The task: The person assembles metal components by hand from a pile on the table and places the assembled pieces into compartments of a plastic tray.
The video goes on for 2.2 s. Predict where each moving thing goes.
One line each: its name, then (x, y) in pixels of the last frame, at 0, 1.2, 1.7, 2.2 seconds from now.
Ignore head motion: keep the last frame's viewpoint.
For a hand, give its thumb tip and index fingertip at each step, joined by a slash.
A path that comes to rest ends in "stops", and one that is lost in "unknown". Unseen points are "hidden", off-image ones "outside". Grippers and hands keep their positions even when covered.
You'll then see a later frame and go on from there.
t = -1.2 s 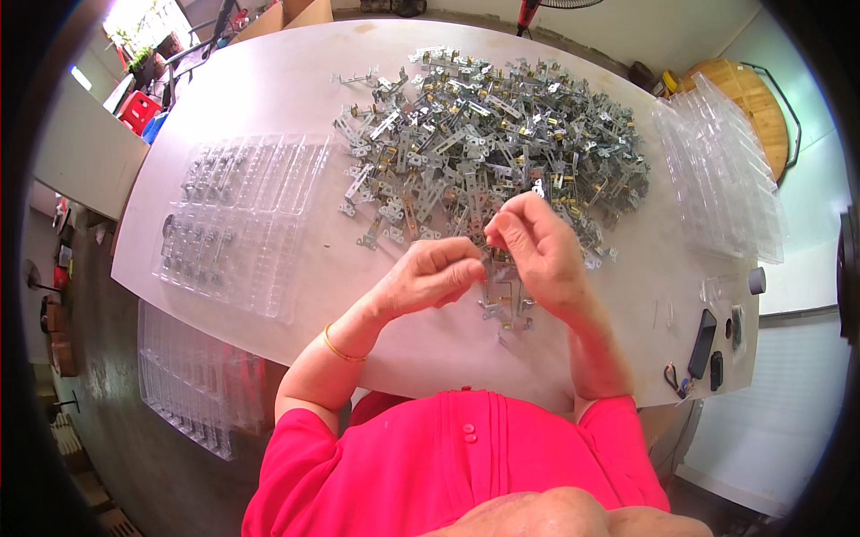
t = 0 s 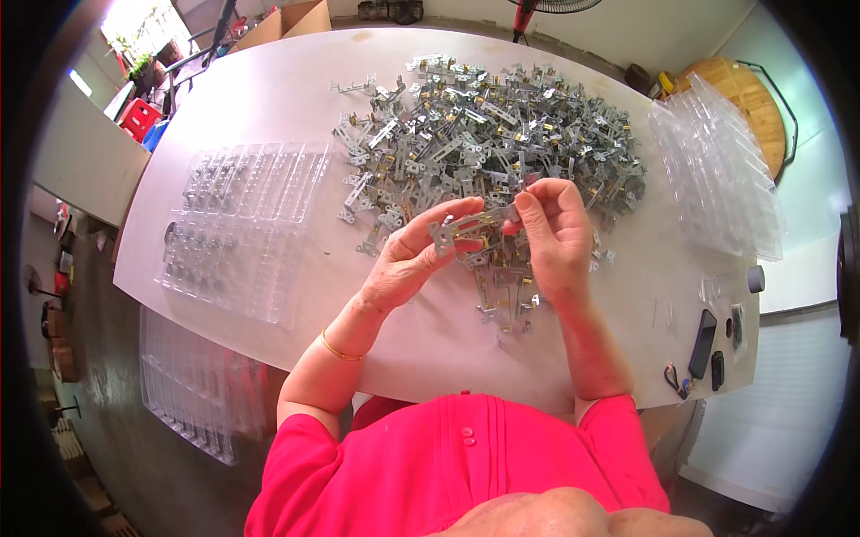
left hand: (445, 243)/(463, 197) (440, 222)/(444, 245) (466, 249)/(459, 253) (423, 210)/(438, 240)
right hand: (523, 197)/(528, 194) (473, 242)/(482, 226) (480, 238)/(483, 229) (481, 231)/(485, 228)

